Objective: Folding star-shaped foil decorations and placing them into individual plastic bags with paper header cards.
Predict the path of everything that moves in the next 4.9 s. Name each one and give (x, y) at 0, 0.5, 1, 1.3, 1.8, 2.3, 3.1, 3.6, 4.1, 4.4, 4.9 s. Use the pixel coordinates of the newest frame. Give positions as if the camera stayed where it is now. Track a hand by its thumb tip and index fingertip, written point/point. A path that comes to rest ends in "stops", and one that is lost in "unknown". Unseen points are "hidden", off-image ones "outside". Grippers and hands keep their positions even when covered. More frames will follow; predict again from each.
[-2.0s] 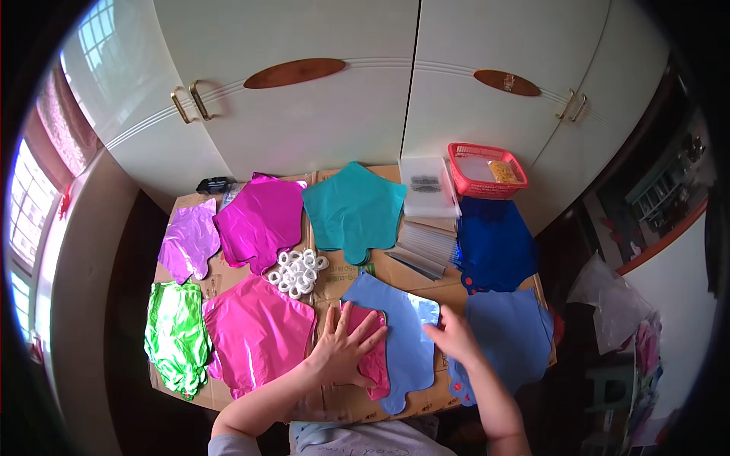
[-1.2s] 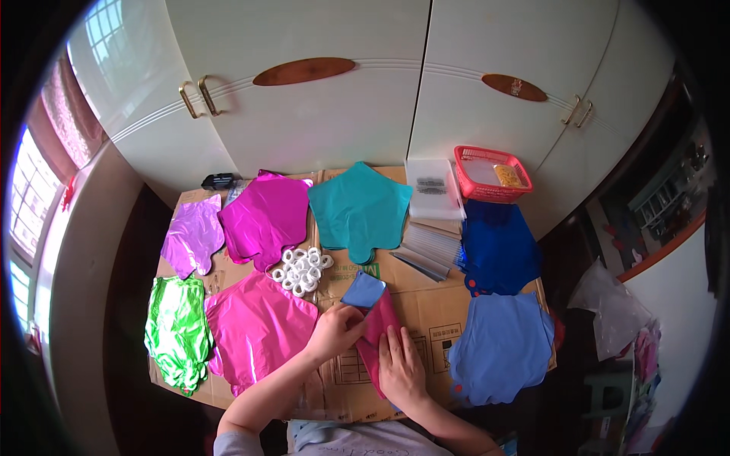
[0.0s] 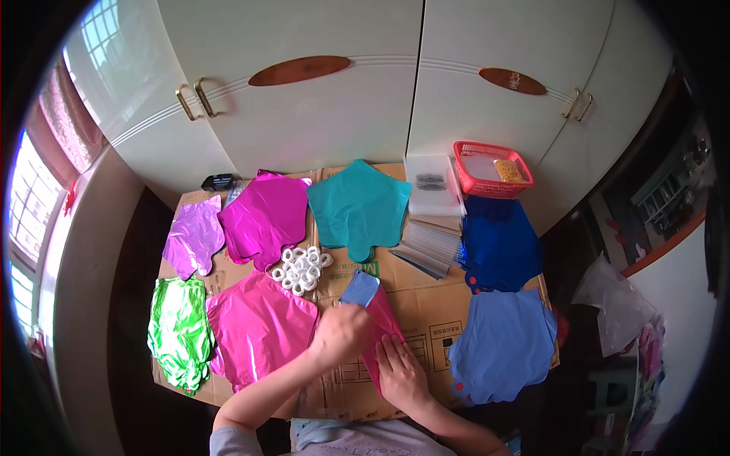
left hand: (374, 337)/(375, 322) (397, 346)/(396, 308) (389, 333)/(387, 294) unknown
right hand: (381, 368)/(381, 346) (382, 369)/(381, 348) (403, 407)/(401, 388) (397, 323)/(394, 314) (408, 385)/(402, 355) (409, 388)/(410, 369) (395, 369)/(386, 350) (385, 356)/(380, 339) (386, 351)/(385, 333) stops

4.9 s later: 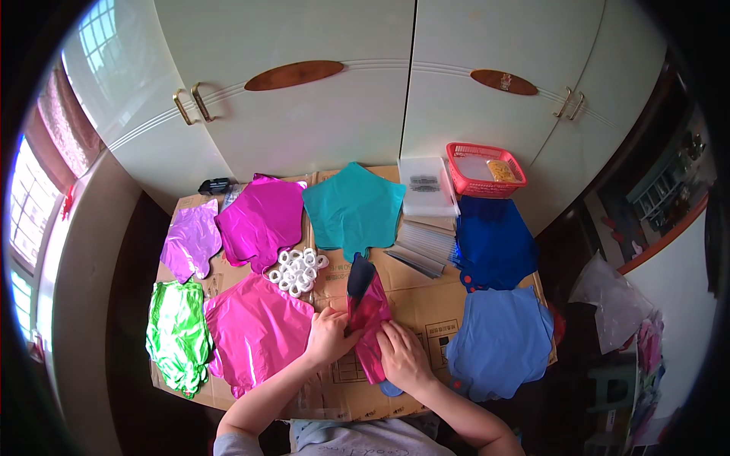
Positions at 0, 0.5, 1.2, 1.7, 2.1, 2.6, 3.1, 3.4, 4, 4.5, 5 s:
left hand: (362, 333)/(348, 327) (354, 388)/(367, 367) (377, 384)/(382, 348) (390, 352)/(390, 306) (390, 320)/(376, 273) (348, 322)/(322, 282) (353, 322)/(341, 313) (341, 298)/(334, 296) (370, 364)/(362, 321) (357, 329)/(333, 291) (349, 315)/(330, 285)

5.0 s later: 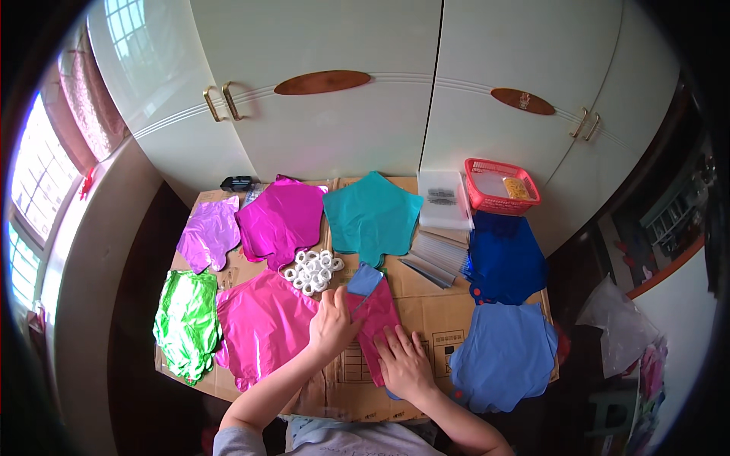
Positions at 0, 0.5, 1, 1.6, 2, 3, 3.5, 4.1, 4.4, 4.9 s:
pink and blue foil star stack: (378, 324) (377, 324) (378, 324) (378, 324) (381, 332) (391, 356) (394, 362) (392, 367) stops
left hand: (358, 318)/(342, 287) (359, 316)/(344, 298) (365, 331)/(350, 318) (364, 334)/(353, 325) (364, 340)/(362, 328) (358, 353)/(361, 346) (359, 359)/(364, 348) (357, 367)/(367, 347) (363, 395)/(378, 367) (364, 409)/(384, 381)
right hand: (381, 359)/(378, 337) (381, 360)/(378, 338) (380, 360)/(377, 338) (381, 361)/(375, 341) (382, 361)/(374, 341) (380, 374)/(384, 343) (426, 363)/(408, 344) (403, 342)/(389, 335) (402, 341)/(389, 334) (418, 380)/(393, 363)

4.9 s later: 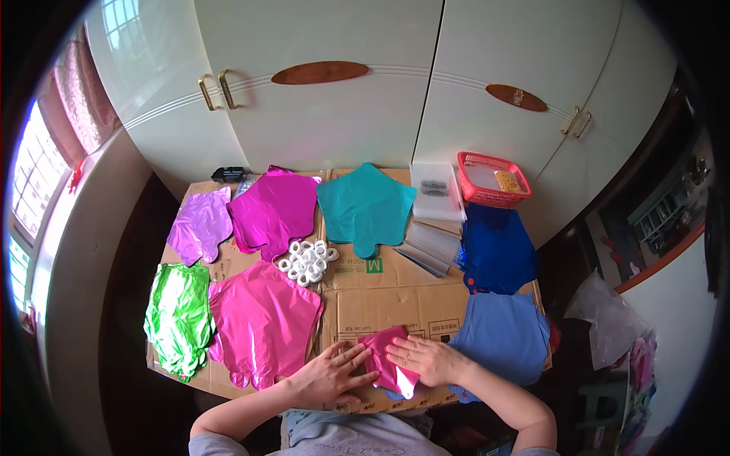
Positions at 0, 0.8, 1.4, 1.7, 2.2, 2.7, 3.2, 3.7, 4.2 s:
pink and blue foil star stack: (387, 360) (381, 388) (375, 352) (375, 348) (374, 339) (373, 328) (380, 348) (372, 342) (374, 342)
left hand: (362, 400)/(381, 371) (359, 393)/(362, 385) (350, 352)/(353, 344) (352, 350)/(354, 341) (355, 338)/(355, 337) (347, 329)/(342, 311) (348, 355)/(353, 344) (353, 356)/(355, 345) (389, 370)/(394, 335)
right hand: (414, 370)/(389, 353) (405, 387)/(401, 380) (400, 350)/(389, 345) (392, 341)/(393, 336) (396, 339)/(401, 327) (399, 347)/(399, 339) (417, 377)/(407, 372) (372, 363)/(373, 339) (373, 365)/(374, 340)

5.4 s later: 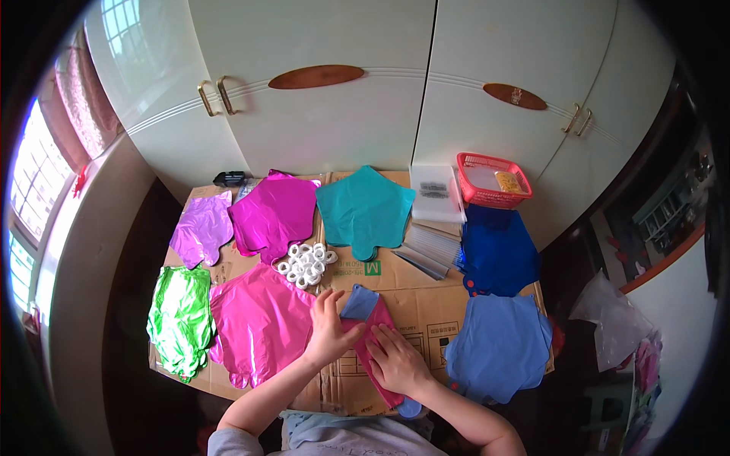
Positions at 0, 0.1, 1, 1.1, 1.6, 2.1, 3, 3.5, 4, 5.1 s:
pink and blue foil star stack: (374, 340) (373, 339) (375, 315) (376, 315) (378, 312) (376, 313) (377, 313) (378, 317) (376, 314) (378, 340)
left hand: (357, 320)/(336, 288) (345, 323)/(324, 292) (362, 306)/(351, 307) (363, 313)/(351, 311) (365, 299)/(359, 296) (360, 295)/(354, 297) (369, 317)/(360, 275) (388, 307)/(390, 275) (364, 292)/(348, 272) (357, 335)/(370, 322)
right hand: (373, 360)/(371, 340) (372, 358)/(371, 337) (367, 323)/(371, 302) (368, 323)/(372, 303) (369, 324)/(374, 305) (367, 323)/(366, 303) (367, 324)/(366, 309) (365, 331)/(364, 309) (367, 329)/(369, 308) (387, 344)/(387, 330)

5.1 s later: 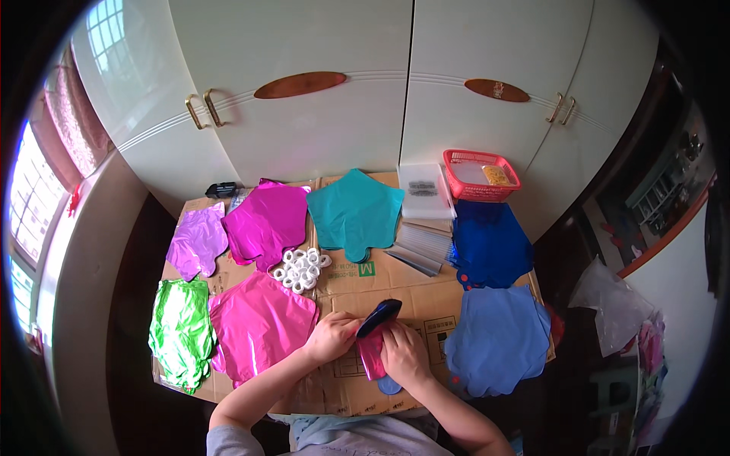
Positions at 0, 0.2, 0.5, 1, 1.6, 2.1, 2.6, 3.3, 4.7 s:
pink and blue foil star stack: (376, 340) (383, 348) (382, 353) (385, 358) (384, 362) (388, 401) (383, 357) (381, 343) (389, 335)
left hand: (356, 336)/(368, 322) (354, 341)/(372, 328) (354, 345)/(371, 331) (353, 349)/(369, 332) (363, 390)/(373, 343) (366, 414)/(374, 394) (362, 357)/(364, 355) (359, 342)/(359, 341) (359, 342)/(360, 339)
right hand: (385, 343)/(385, 329) (379, 349)/(379, 331) (386, 361)/(385, 339) (396, 336)/(383, 328) (402, 379)/(380, 351) (403, 407)/(385, 397) (388, 354)/(393, 346) (401, 332)/(400, 324) (399, 308)/(393, 301)

